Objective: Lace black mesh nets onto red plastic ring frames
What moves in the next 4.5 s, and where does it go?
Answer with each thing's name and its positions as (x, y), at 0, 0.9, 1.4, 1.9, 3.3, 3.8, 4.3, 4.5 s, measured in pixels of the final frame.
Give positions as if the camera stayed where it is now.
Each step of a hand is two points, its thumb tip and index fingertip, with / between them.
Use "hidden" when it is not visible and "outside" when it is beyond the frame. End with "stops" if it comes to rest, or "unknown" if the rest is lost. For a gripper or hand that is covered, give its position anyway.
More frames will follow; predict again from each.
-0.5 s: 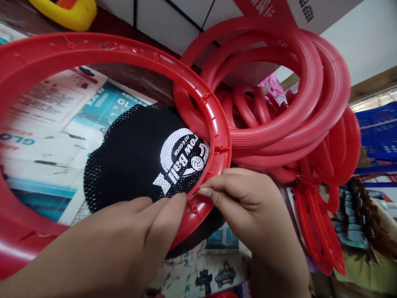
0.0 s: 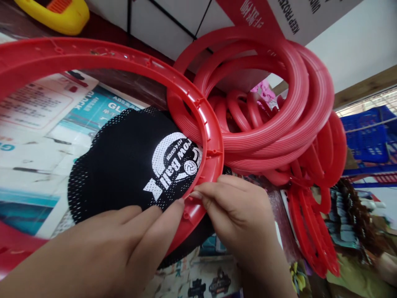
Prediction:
red plastic ring frame: (84, 156) (85, 164) (80, 164) (97, 166) (77, 163) (115, 169) (138, 147) (130, 151)
right hand: (203, 189)/(193, 196) (197, 191)/(189, 196) (193, 195)/(192, 212) (192, 190)/(188, 200) (174, 205)/(171, 201) (190, 207)/(187, 203) (197, 202)/(190, 200) (198, 200)/(189, 196)

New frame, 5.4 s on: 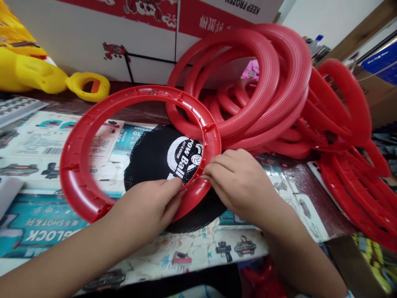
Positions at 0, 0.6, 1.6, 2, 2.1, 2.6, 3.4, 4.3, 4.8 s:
red plastic ring frame: (141, 155) (142, 155) (162, 144) (161, 145) (160, 146) (156, 149) (154, 149) stops
left hand: (179, 191)/(173, 202) (188, 195)/(176, 200) (183, 187)/(191, 182) (185, 188)/(196, 185) (186, 189)/(196, 187) (184, 186)/(188, 186) (192, 186)/(193, 173) (190, 188)/(186, 190) (185, 187)/(192, 189)
right hand: (209, 173)/(206, 177) (200, 170)/(206, 175) (210, 170)/(211, 175) (210, 167)/(210, 172) (210, 168)/(212, 174) (211, 172)/(212, 177) (209, 170)/(210, 176) stops

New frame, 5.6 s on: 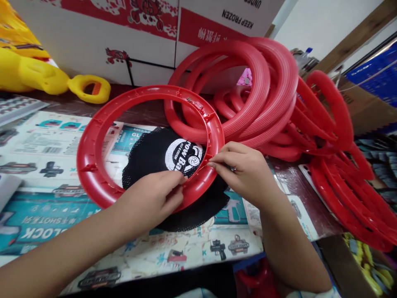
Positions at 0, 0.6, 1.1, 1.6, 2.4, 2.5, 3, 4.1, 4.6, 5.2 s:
red plastic ring frame: (150, 149) (152, 153) (153, 155) (152, 159) (154, 151) (156, 147) (157, 145) (150, 144) stops
left hand: (180, 186)/(175, 195) (179, 190)/(192, 179) (181, 194)/(194, 180) (181, 198)/(196, 185) (176, 192)/(191, 184) (173, 187)/(188, 175) (184, 178)/(186, 176) (181, 179)/(181, 180) (180, 181)/(179, 187) (179, 182)/(177, 191)
right hand: (212, 160)/(208, 163) (209, 165)/(215, 172) (205, 168)/(214, 175) (212, 153)/(210, 160) (209, 158)/(209, 164) (207, 158)/(207, 162) (207, 153)/(206, 160) (203, 162)/(205, 169) (198, 160)/(201, 168) (201, 156)/(203, 163)

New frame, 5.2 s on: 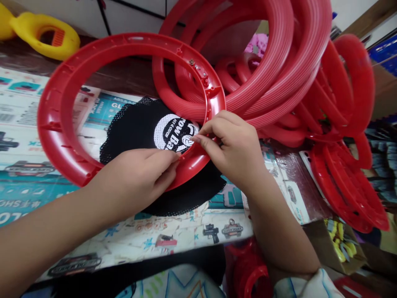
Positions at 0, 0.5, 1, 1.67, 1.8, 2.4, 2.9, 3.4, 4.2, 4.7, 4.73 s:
red plastic ring frame: (131, 113) (130, 114) (131, 115) (134, 117) (132, 117) (147, 114) (149, 104) (155, 109) (155, 111) (144, 113) (143, 113)
left hand: (173, 164)/(171, 174) (172, 163)/(173, 169) (174, 165)/(173, 172) (173, 168)/(173, 176) (173, 168)/(174, 174) (169, 163)/(172, 165) (183, 147)/(187, 139) (178, 153)/(178, 159) (190, 163)/(190, 146) (181, 152)/(185, 151) (180, 153)/(185, 153)
right hand: (199, 133)/(202, 142) (203, 138)/(200, 143) (207, 140)/(206, 151) (215, 133)/(211, 137) (216, 128)/(211, 134) (217, 128)/(215, 135) (201, 135)/(199, 143) (212, 138)/(201, 143) (213, 135)/(214, 113) (211, 136)/(205, 122) (212, 136)/(206, 123)

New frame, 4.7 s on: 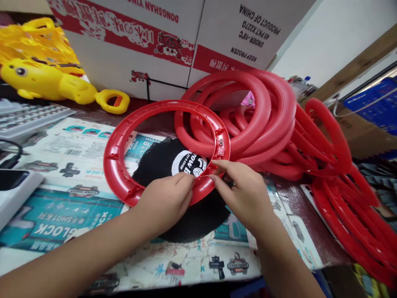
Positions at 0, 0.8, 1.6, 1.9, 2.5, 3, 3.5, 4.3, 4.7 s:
red plastic ring frame: (166, 154) (167, 156) (167, 146) (167, 149) (168, 151) (172, 149) (168, 147) stops
left hand: (189, 184)/(192, 184) (187, 189)/(188, 194) (185, 179)/(189, 180) (190, 178)/(182, 190) (189, 181)/(178, 193) (185, 181)/(177, 189) (193, 176)/(188, 185) (189, 179)/(191, 184) (188, 180)/(193, 183)
right hand: (215, 172)/(210, 162) (214, 170)/(214, 173) (206, 173)/(204, 176) (210, 173)/(209, 174) (213, 165)/(213, 169) (210, 169)/(209, 172) (204, 172)/(203, 174) (200, 178)/(193, 182) (197, 171)/(193, 170)

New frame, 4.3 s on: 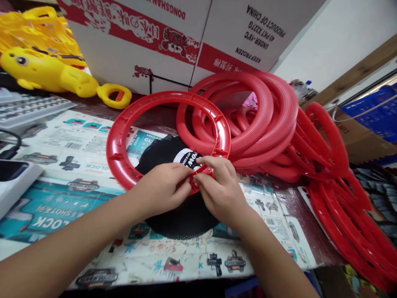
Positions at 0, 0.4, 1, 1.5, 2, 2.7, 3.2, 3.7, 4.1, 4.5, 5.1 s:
red plastic ring frame: (168, 144) (168, 143) (168, 142) (166, 141) (162, 138) (158, 144) (164, 143) (170, 142) (169, 146) (157, 146) (165, 91)
left hand: (189, 177)/(191, 182) (189, 178)/(193, 182) (191, 176)/(199, 171) (192, 175)/(197, 175) (190, 171)/(196, 171) (190, 177)/(194, 171) unknown
right hand: (201, 177)/(194, 180) (199, 170)/(195, 169) (202, 172)/(202, 173) (200, 172)/(199, 178) (195, 191)/(193, 168) unknown

